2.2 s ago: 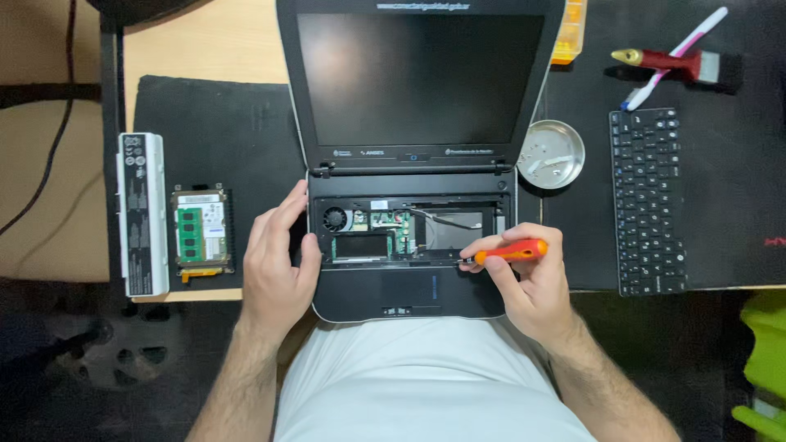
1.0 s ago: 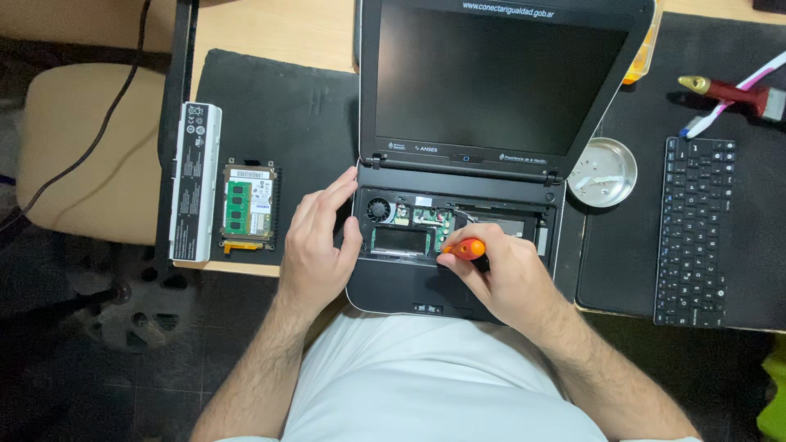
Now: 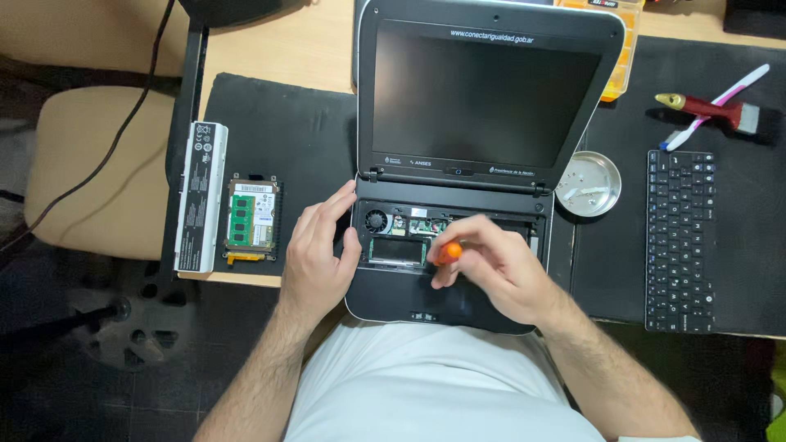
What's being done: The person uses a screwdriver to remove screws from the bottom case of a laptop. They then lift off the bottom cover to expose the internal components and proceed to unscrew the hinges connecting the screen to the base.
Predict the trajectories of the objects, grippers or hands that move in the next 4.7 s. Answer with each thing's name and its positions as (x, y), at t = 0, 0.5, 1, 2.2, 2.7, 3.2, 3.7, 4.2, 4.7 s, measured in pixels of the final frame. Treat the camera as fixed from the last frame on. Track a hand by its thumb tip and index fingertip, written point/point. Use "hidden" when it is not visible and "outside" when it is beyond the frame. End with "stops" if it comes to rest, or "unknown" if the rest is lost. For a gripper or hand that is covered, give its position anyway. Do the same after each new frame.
orange-handled screwdriver: (450, 253) (450, 257) (446, 259) (447, 257) (452, 258) (448, 256) (453, 254) (461, 246) (502, 243)
right hand: (457, 255)/(436, 244) (452, 259)/(441, 253) (457, 253)/(432, 254) (455, 253)/(436, 252) (449, 263)/(433, 242) (451, 252)/(426, 252) (435, 274)/(435, 232) (448, 253)/(438, 246) (501, 243)/(483, 240)

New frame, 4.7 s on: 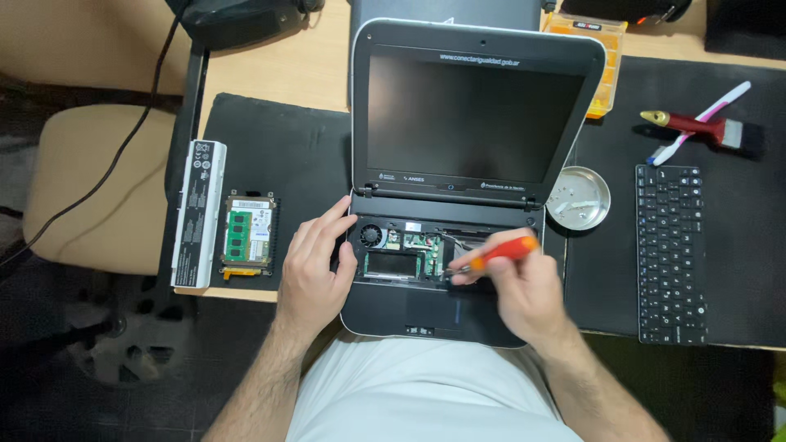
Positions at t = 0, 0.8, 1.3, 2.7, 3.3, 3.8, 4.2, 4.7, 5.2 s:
orange-handled screwdriver: (494, 257) (593, 235) (465, 227) (477, 217) (383, 264) (371, 267) (362, 266) (350, 263) (347, 267)
left hand: (344, 243)/(358, 218) (342, 243)/(354, 220) (345, 242)/(358, 218) (333, 227)/(356, 211) (332, 253)/(354, 230) (330, 248)/(352, 230) stops
right hand: (493, 257)/(476, 254) (548, 231)/(561, 218) (446, 235)/(445, 221) (450, 225)/(465, 210) (375, 275)/(371, 258) (366, 276)/(357, 262) (338, 291)/(324, 275) (346, 274)/(333, 264) (356, 263)/(333, 271)

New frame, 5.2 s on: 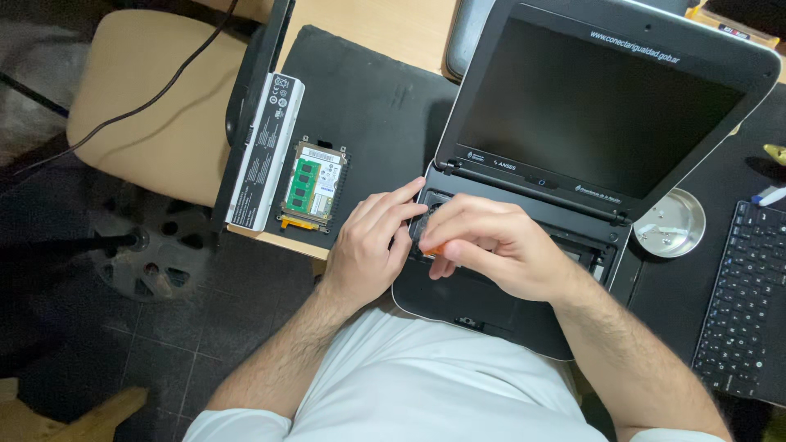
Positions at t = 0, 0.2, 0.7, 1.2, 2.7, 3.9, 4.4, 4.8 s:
right hand: (444, 247)/(417, 250) (446, 248)/(426, 235) (444, 250)/(426, 240) (432, 264)/(420, 251) (421, 239)/(398, 249) (418, 246)/(399, 242) (435, 229)/(399, 239) (414, 264)/(413, 237)

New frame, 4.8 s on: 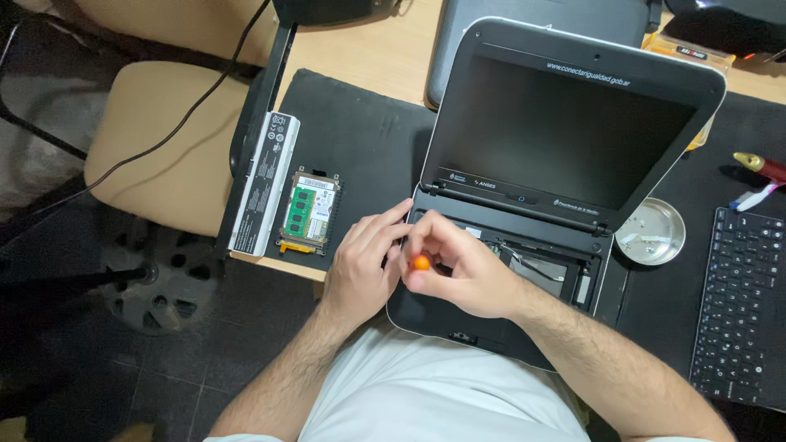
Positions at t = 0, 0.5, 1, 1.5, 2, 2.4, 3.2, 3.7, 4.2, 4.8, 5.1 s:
orange-handled screwdriver: (419, 263) (412, 257) (419, 247) (485, 247) (698, 297) (715, 266) (668, 294) (652, 295) (652, 296) (658, 297) (654, 290)
left hand: (396, 241)/(414, 230) (404, 243)/(416, 231) (396, 242)/(413, 231) (393, 241)/(417, 233) (397, 243)/(419, 232) (396, 240)/(418, 230) (391, 252)/(418, 209) (403, 234)/(416, 175) (409, 219)/(423, 178) (409, 202)/(422, 159) (401, 208)/(409, 160)
right hand: (402, 280)/(401, 255) (416, 244)/(386, 262) (432, 234)/(394, 241) (525, 220)/(461, 241) (656, 275)/(663, 271) (692, 249)/(691, 251) (666, 290)/(645, 288) (647, 286)/(632, 287) (646, 288)/(632, 287) (649, 285)/(655, 271) (646, 281)/(626, 281)

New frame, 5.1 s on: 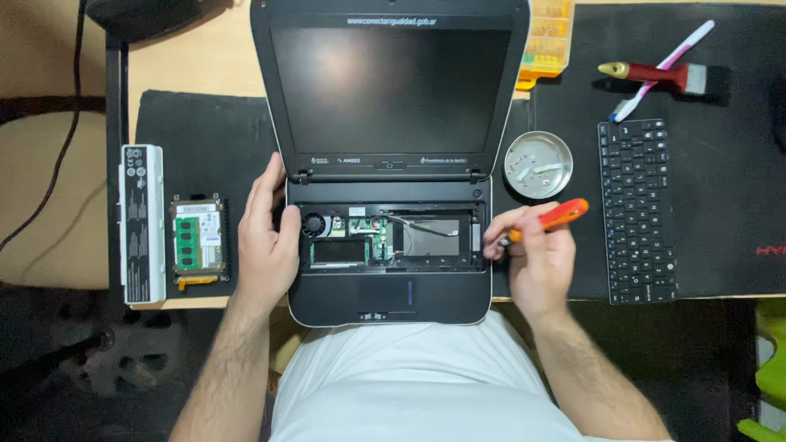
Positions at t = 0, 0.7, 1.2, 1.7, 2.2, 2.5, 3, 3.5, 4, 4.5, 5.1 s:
orange-handled screwdriver: (544, 222) (571, 184) (560, 183) (551, 184) (550, 187) (550, 189) (549, 192) (548, 193) (537, 193) (522, 185) (551, 176)
right hand: (534, 215)/(521, 220) (559, 180)/(531, 183) (521, 190)/(530, 171) (527, 174)/(541, 174) (524, 172)/(548, 170) (523, 175)/(544, 179) (521, 176)/(542, 180) (520, 180)/(542, 180) (503, 182)/(526, 182) (493, 185)/(512, 183) (534, 162)/(566, 160)

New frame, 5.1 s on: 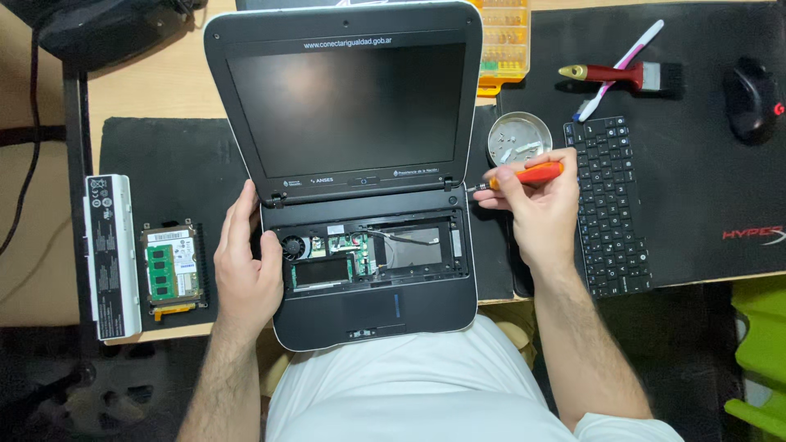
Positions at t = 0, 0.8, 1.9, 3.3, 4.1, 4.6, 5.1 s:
orange-handled screwdriver: (521, 178) (498, 202) (472, 206) (465, 201) (466, 202) (468, 206) hidden
left hand: (264, 234)/(250, 182) (264, 235)/(248, 183) (257, 189)/(253, 132) (457, 247)/(447, 187) (459, 258)/(441, 195) (259, 150)/(262, 113) (254, 161)/(267, 138)
right hand: (504, 165)/(534, 161) (488, 200)/(494, 195) (478, 209)/(471, 203) (468, 204)/(463, 203) (471, 204)/(466, 201) (474, 206)/(469, 204) (482, 209)/(476, 209)

